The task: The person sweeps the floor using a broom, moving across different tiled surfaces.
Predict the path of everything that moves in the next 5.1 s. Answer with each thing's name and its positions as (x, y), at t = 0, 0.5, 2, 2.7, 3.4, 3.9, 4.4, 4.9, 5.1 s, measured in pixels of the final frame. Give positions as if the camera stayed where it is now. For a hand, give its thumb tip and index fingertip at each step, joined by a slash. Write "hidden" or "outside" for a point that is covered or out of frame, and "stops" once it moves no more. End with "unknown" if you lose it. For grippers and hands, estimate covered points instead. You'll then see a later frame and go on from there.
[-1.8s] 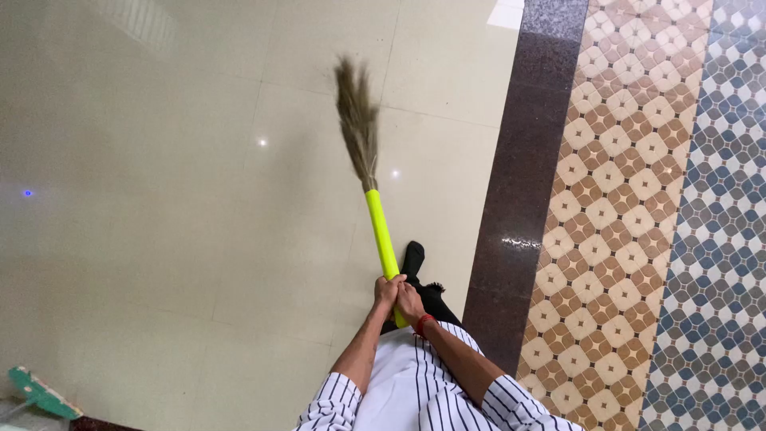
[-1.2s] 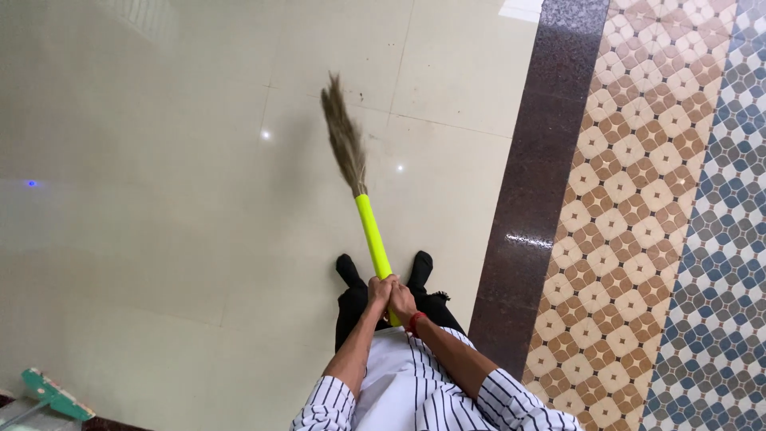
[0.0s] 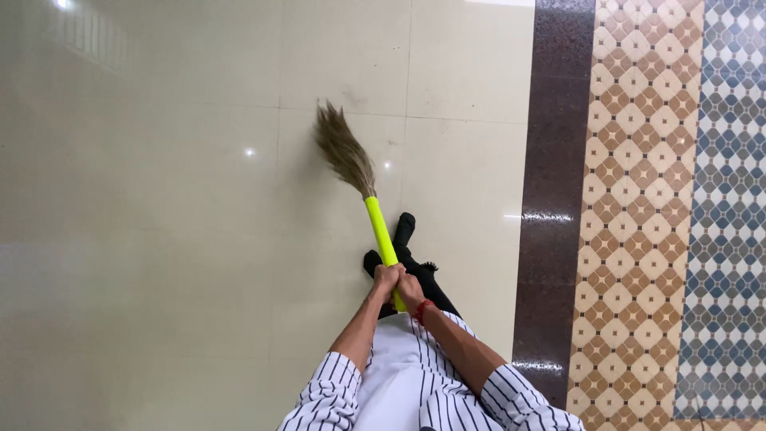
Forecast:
grass broom with neon yellow handle: (372, 202) (359, 167) (345, 54) (355, 76) (378, 68) (374, 45) outside outside outside
left hand: (403, 265)/(402, 272) (389, 237)/(386, 245) (345, 139)/(349, 147) (356, 145)/(348, 155) (360, 139)/(352, 149) (357, 107)/(350, 116) (360, 55)/(353, 67) (360, 19)/(353, 32) (355, 8)/(349, 21)
right hand: (402, 267)/(390, 283) (387, 242)/(376, 254) (344, 144)/(329, 154) (350, 149)/(333, 160) (356, 142)/(338, 157) (355, 107)/(337, 125) (359, 54)/(340, 72) (360, 14)/(337, 26) (354, 6)/(331, 22)

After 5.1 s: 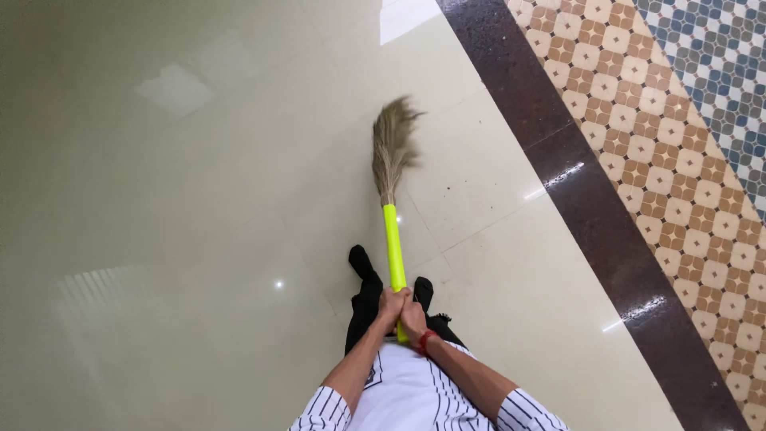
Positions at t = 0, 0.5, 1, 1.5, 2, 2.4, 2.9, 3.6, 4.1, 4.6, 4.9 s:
grass broom with neon yellow handle: (389, 211) (369, 187) (388, 152) (402, 116) (426, 109) (406, 59) (407, 30) (467, 39) (488, 38) (492, 18) (506, 28)
left hand: (409, 287)/(405, 292) (384, 258)/(383, 268) (388, 226)/(383, 235) (390, 186)/(382, 194) (405, 166)/(401, 175) (402, 125)/(396, 136) (398, 91)/(392, 100) (426, 82)/(419, 89) (443, 70)/(434, 75) (443, 45)/(431, 53) (433, 20)/(420, 27)
right hand: (409, 288)/(396, 307) (382, 264)/(371, 282) (386, 230)/(371, 246) (385, 187)/(370, 202) (401, 166)/(385, 180) (401, 127)/(382, 138) (396, 92)/(377, 107) (422, 81)/(403, 89) (437, 71)/(415, 75) (442, 43)/(419, 40) (427, 24)/(411, 23)

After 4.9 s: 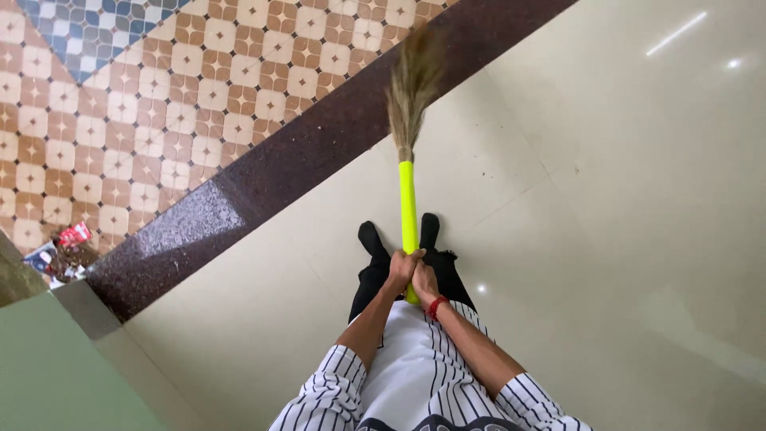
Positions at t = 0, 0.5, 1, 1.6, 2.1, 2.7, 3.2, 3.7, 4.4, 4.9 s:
grass broom with neon yellow handle: (406, 166) (413, 183) (391, 252) (393, 275) (374, 248) (346, 239) (341, 251) (340, 253) (316, 218) (295, 166)
left hand: (422, 251)/(419, 259) (409, 262)/(402, 270) (370, 305)/(358, 302) (359, 325)/(349, 322) (329, 300)/(320, 297) (306, 297)/(294, 293) (301, 306)/(290, 305) (300, 311)/(291, 312) (277, 290)/(270, 288) (262, 235)/(257, 240)
right hand: (420, 254)/(409, 266) (409, 268)/(391, 281) (365, 305)/(347, 307) (350, 320)/(334, 320) (321, 294)/(303, 292) (300, 295)/(278, 296) (296, 304)/(275, 302) (295, 312)/(275, 311) (269, 292)/(249, 290) (256, 238)/(234, 244)

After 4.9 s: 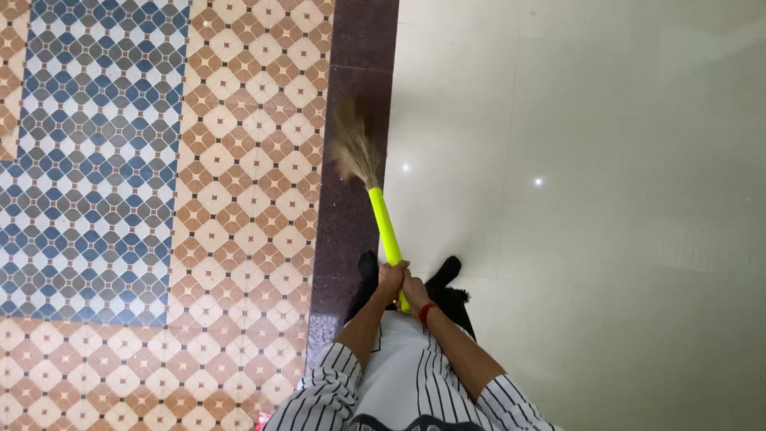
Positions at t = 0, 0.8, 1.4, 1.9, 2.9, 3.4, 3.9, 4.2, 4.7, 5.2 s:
grass broom with neon yellow handle: (376, 194) (381, 170) (404, 162) (447, 140) (509, 124) (536, 94) (540, 78) (559, 83) (571, 68) (578, 49)
left hand: (408, 260)/(404, 270) (400, 240)/(395, 250) (411, 235)/(404, 245) (446, 217)/(440, 225) (493, 203)/(483, 210) (521, 173)/(515, 178) (569, 164)/(556, 176) (572, 140)/(559, 153) (580, 122)/(569, 141) (586, 112)/(567, 128)
right hand: (406, 267)/(395, 287) (396, 244)/(382, 260) (408, 234)/(393, 251) (440, 223)/(423, 238) (485, 203)/(462, 208) (515, 178)/(494, 184) (568, 167)/(550, 185) (566, 141)/(550, 156) (575, 127)/(560, 142) (578, 116)/(565, 128)

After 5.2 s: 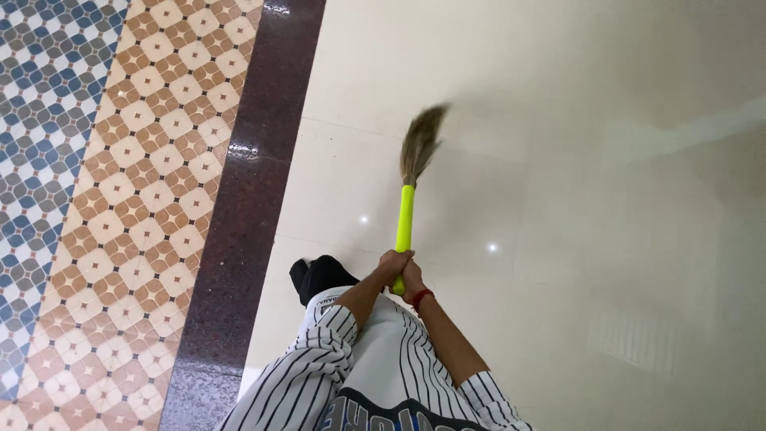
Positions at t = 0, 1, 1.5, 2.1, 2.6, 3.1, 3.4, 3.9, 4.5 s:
grass broom with neon yellow handle: (408, 190) (348, 198) (305, 190) (289, 194) (287, 206) (279, 240) (284, 245) (326, 197) (372, 170)
left hand: (413, 250)/(404, 260) (370, 263)/(362, 271) (328, 260)/(324, 268) (309, 267)/(308, 276) (300, 288)/(296, 294) (282, 326)/(274, 331) (295, 307)/(283, 314) (322, 257)/(315, 268) (379, 232)/(370, 245)
right hand: (404, 254)/(393, 264) (362, 268)/(352, 278) (319, 263)/(307, 274) (299, 269)/(289, 280) (285, 293)/(272, 301) (275, 331)/(259, 340) (285, 310)/(271, 319) (318, 259)/(302, 269) (375, 234)/(361, 246)

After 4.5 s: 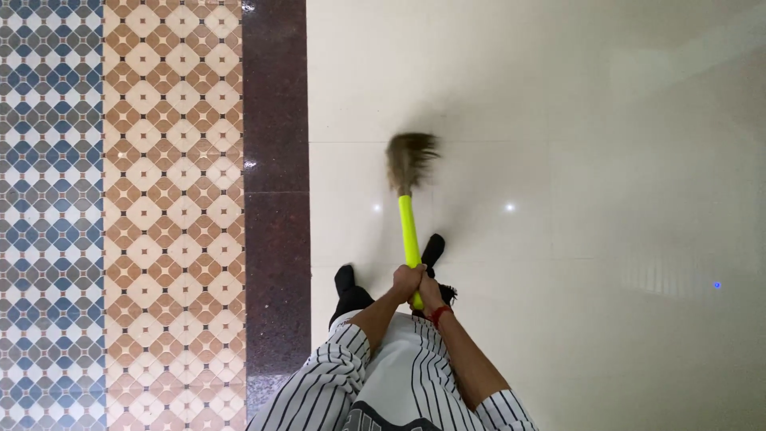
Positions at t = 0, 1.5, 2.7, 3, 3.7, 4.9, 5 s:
grass broom with neon yellow handle: (405, 201) (455, 130) (406, 117) (402, 90) (402, 108) (390, 185) (371, 197)
left hand: (427, 265)/(418, 276) (478, 193)/(468, 208) (448, 156)/(443, 173) (457, 155)/(452, 173) (448, 167)/(441, 183) (429, 230)/(427, 242) (418, 231)/(420, 241)
right hand: (423, 268)/(410, 282) (472, 197)/(458, 208) (439, 161)/(435, 176) (457, 160)/(445, 175) (442, 173)/(433, 189) (424, 236)/(417, 253) (419, 240)/(414, 257)

